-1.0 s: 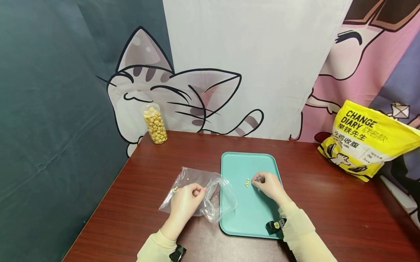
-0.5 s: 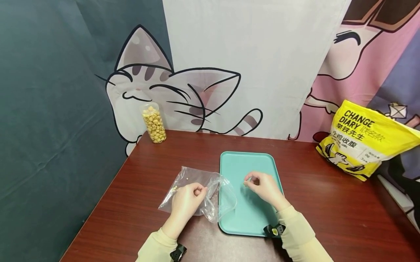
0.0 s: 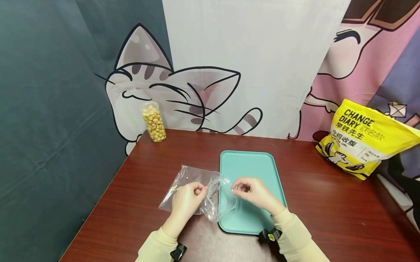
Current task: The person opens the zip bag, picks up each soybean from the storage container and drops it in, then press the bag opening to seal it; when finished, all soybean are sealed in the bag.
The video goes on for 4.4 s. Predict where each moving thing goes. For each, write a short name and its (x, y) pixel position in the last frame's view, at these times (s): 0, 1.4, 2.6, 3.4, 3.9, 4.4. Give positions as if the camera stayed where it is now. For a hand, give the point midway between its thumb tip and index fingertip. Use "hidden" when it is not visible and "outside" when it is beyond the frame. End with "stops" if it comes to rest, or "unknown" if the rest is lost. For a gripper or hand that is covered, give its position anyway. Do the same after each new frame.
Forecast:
small yellow soybean: (247, 178) (247, 178) (246, 178) (249, 181) (238, 183) (230, 191)
right hand: (232, 193) (249, 180) (248, 180) (249, 181) (238, 185) (230, 192)

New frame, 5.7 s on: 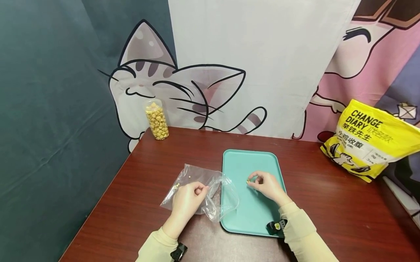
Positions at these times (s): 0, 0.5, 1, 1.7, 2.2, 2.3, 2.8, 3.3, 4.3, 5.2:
small yellow soybean: (250, 181) (250, 181) (250, 182) (250, 182) (244, 184) (242, 187) (234, 194) hidden hidden hidden
right hand: (248, 183) (249, 182) (249, 183) (251, 183) (245, 187) (242, 189) (235, 196) (238, 194) (249, 182) (252, 176)

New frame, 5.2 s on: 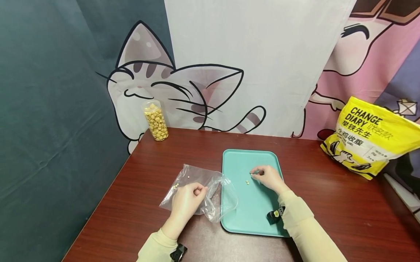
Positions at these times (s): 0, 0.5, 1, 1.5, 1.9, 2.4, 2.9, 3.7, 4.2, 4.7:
small yellow soybean: (251, 174) (252, 176) (252, 179) (242, 185) (234, 191) hidden hidden hidden hidden hidden
right hand: (252, 176) (252, 178) (252, 180) (242, 186) (234, 192) (238, 188) (246, 183) (249, 184) stops

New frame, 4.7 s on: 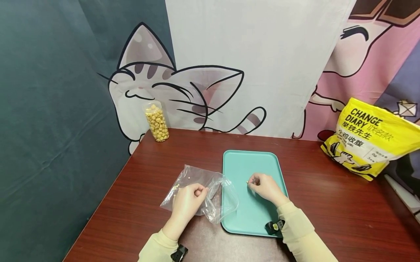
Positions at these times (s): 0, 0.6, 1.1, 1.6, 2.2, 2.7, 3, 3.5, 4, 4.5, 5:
small yellow soybean: (249, 184) (243, 183) (232, 192) hidden hidden hidden hidden hidden hidden hidden hidden
small yellow soybean: (247, 182) (247, 182) (247, 182) (247, 182) (247, 182) (247, 182) (247, 182) (247, 181) (247, 182) (241, 185) (233, 193)
right hand: (250, 185) (243, 186) (233, 195) (233, 194) (240, 186) (244, 183) (246, 182) (248, 183) (247, 183) (241, 187) (233, 196)

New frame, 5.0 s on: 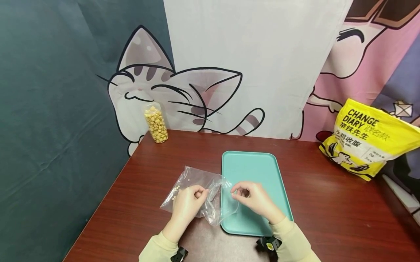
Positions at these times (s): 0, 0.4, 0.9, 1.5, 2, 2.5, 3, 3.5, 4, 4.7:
clear plastic zip bag: (201, 194) (202, 195) (206, 198) (208, 203) (207, 201) (210, 197) (211, 196) (214, 196) (215, 195) (214, 199)
left hand: (207, 193) (206, 194) (209, 197) (210, 201) (213, 231) (205, 218) (196, 206) (189, 201) (189, 197) (188, 197)
right hand: (232, 196) (232, 190) (231, 188) (232, 193) (233, 193) (237, 190) (240, 190) (246, 189) (248, 188) (244, 194)

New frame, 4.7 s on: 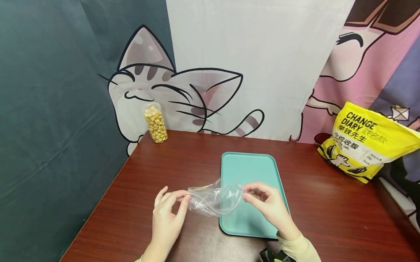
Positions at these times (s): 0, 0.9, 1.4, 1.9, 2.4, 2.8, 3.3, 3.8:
left hand: (188, 197) (195, 201) (193, 199) (181, 192) (179, 192) (176, 191) (176, 190) (211, 201)
right hand: (244, 194) (240, 195) (244, 194) (250, 196) (251, 192) (249, 194) (247, 197) (238, 201)

